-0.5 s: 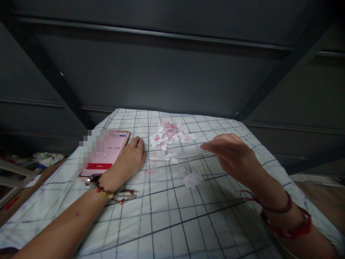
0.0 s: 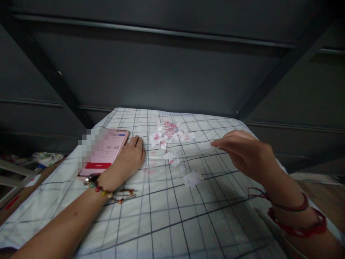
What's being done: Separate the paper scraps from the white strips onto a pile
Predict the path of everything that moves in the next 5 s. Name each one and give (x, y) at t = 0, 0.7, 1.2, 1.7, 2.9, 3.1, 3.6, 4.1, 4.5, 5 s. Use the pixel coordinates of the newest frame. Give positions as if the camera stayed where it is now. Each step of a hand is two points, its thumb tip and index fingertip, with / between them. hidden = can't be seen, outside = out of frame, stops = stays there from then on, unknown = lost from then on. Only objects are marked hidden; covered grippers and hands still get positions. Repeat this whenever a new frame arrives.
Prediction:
translucent white slotted plastic card: (196, 150) (193, 157) (200, 156) (196, 149) (217, 165) (217, 165) (211, 166) (208, 160) (197, 156) (182, 160)
white paper scrap with red mark: (173, 162) (176, 168) (180, 173) (191, 180) stops
right hand: (225, 145)/(210, 148) (221, 148)/(206, 153) (220, 144)/(211, 151) (222, 142)/(212, 147) (243, 153)/(230, 161) (242, 153)/(229, 162) (233, 157)/(224, 165) (230, 151)/(221, 159) (222, 149)/(210, 155) (212, 151)/(197, 155)

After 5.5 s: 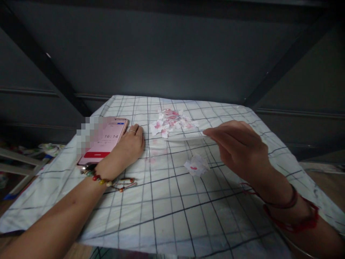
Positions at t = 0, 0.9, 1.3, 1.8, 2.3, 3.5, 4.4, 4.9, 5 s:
translucent white slotted plastic card: (188, 135) (169, 146) (175, 147) (183, 133) (183, 138) (203, 145) (233, 150) (242, 154) (241, 154)
right hand: (220, 137)/(201, 138) (197, 143)/(185, 148) (206, 142)/(191, 147) (214, 134)/(198, 135) (214, 136)/(195, 141) (237, 132)/(223, 139) (266, 135)/(252, 144) (276, 139)/(262, 148) (276, 137)/(260, 146)

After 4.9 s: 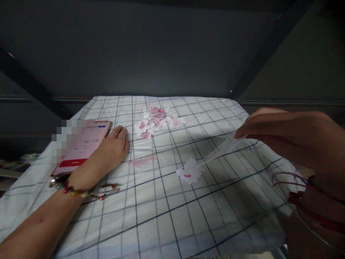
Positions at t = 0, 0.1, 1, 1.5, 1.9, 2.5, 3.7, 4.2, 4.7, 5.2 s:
translucent white slotted plastic card: (221, 150) (220, 150) (165, 131) (161, 138) (162, 139) (160, 131) (172, 134) (188, 132) (197, 131) (166, 131)
right hand: (251, 132)/(238, 142) (250, 130)/(237, 140) (193, 129)/(176, 132) (190, 131)/(174, 137) (188, 132)/(173, 139) (190, 130)/(173, 135) (203, 130)/(183, 134) (215, 121)/(198, 129) (222, 119)/(211, 126) (198, 128)/(180, 133)

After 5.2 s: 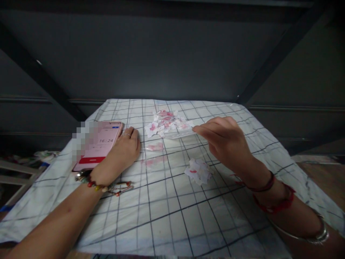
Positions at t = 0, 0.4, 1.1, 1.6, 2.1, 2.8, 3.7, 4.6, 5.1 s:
translucent white slotted plastic card: (180, 133) (180, 133) (173, 141) (175, 150) (183, 133) (182, 133) (179, 139) (182, 132) (197, 133)
right hand: (210, 131)/(193, 135) (211, 132)/(193, 136) (201, 135)/(186, 140) (202, 138)/(187, 145) (213, 135)/(193, 135) (210, 133)/(195, 135) (207, 134)/(191, 139) (211, 132)/(195, 133) (224, 129)/(207, 131)

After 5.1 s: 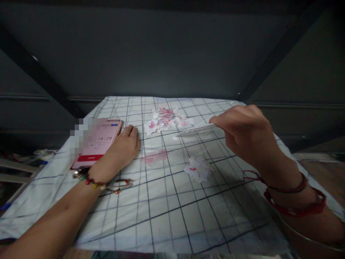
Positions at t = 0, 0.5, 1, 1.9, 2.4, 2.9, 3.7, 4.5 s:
translucent white slotted plastic card: (196, 130) (210, 128) (197, 132) (176, 142) (186, 125) (188, 121) (191, 127) (183, 135)
right hand: (224, 125)/(206, 127) (239, 118)/(222, 126) (230, 123)/(212, 128) (206, 130)/(189, 136) (215, 124)/(202, 124) (215, 123)/(200, 122) (217, 125)/(203, 127) (212, 131)/(194, 134)

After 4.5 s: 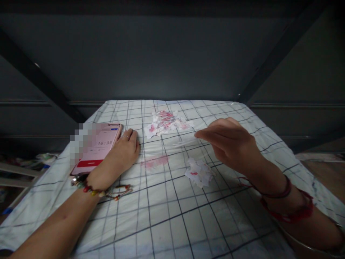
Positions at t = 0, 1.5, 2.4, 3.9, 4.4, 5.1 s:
translucent white slotted plastic card: (183, 140) (181, 135) (172, 137) (175, 138) (179, 134) (183, 128)
right hand: (213, 135)/(195, 139) (212, 132)/(194, 136) (198, 134)/(185, 139) (204, 135)/(187, 140) (210, 136)/(192, 138) (211, 130)/(195, 130)

